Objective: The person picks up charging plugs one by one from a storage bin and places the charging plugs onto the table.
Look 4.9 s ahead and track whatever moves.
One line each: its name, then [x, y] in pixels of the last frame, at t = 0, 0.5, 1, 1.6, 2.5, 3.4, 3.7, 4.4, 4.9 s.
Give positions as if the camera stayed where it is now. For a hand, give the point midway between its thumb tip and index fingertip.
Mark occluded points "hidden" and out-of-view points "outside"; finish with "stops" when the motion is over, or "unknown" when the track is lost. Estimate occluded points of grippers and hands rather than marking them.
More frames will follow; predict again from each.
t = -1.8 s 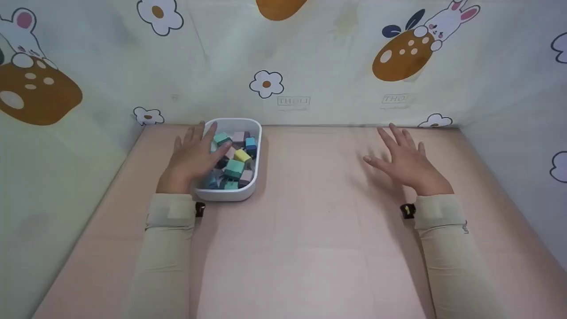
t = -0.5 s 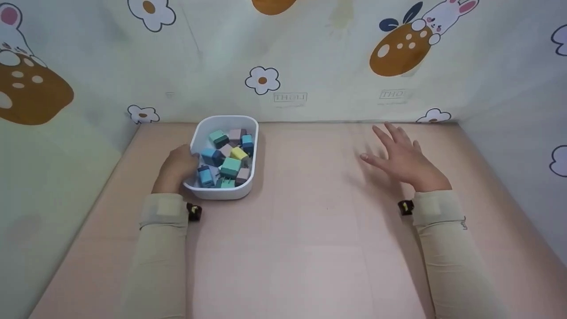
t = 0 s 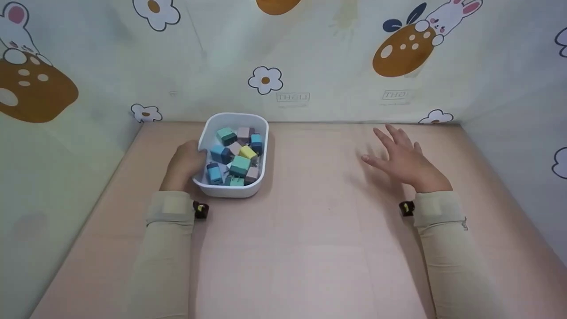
white plastic storage bin: [233, 156] [255, 156] [276, 160] stops
mint green charging plug: [239, 167] [262, 166] [284, 171] [284, 171] [285, 171] [281, 171] [281, 172] [280, 171] [281, 165]
mint green charging plug: [236, 182] [259, 182] [282, 186] stops
pink and grey charging plug: [252, 175] [274, 175] [297, 179] stops
left hand: [202, 150] [224, 153] [244, 157] stops

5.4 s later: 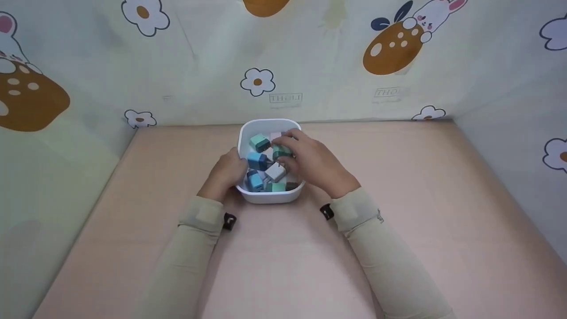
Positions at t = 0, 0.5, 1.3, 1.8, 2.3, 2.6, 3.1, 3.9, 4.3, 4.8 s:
mint green charging plug: [283, 152] [306, 137] [325, 139] [328, 146] [329, 150] stops
right hand: [272, 155] [295, 138] [316, 138] [319, 145] [320, 150] [324, 154] [325, 154] [330, 154] [329, 154] [327, 150]

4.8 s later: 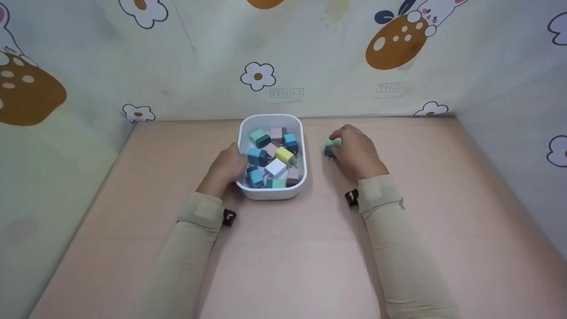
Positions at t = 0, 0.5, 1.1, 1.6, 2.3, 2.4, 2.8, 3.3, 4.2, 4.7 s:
mint green charging plug: [276, 183] [276, 183] [276, 183] [276, 183] [276, 183] [276, 183] [274, 183] [275, 177] [276, 170] [281, 159]
right hand: [328, 147] [316, 144] [286, 149] [263, 164] [266, 177] [266, 179] [267, 184] [269, 181] [264, 170] [267, 161]

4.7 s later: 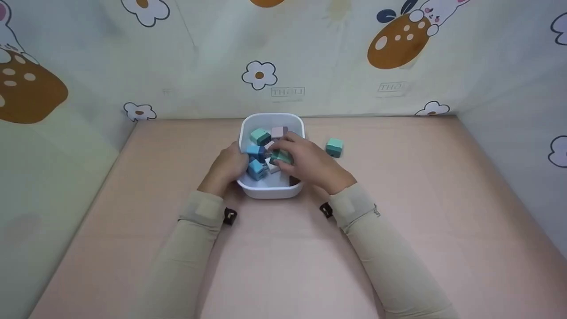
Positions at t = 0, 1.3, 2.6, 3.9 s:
mint green charging plug: [282, 158] [321, 139] [337, 144] [351, 146]
right hand: [268, 160] [306, 142] [326, 145] [342, 147]

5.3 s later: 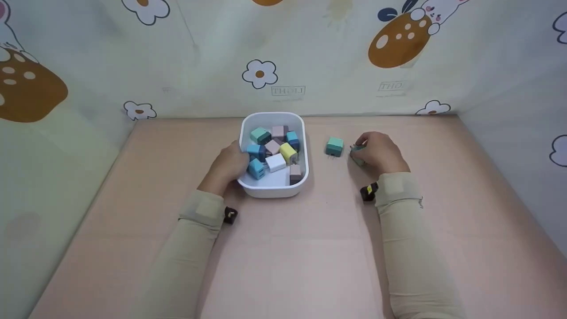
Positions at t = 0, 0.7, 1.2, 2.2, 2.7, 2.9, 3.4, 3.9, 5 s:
pink and grey charging plug: [295, 174] [295, 174] [295, 174] hidden hidden hidden hidden hidden [279, 181]
right hand: [351, 154] [353, 154] [349, 143] [269, 171] [270, 171] [272, 170] [273, 169] [273, 170] [268, 173]

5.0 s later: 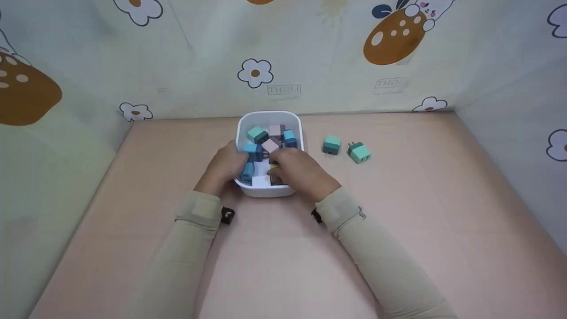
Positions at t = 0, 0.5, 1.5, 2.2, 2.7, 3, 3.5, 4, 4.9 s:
pink and grey charging plug: [276, 180] [278, 181] hidden hidden [276, 173] [274, 169] [279, 153] [295, 141] [386, 121]
right hand: [265, 173] [270, 170] [270, 175] [270, 176] [266, 177] [261, 172] [266, 153] [282, 144] [377, 125]

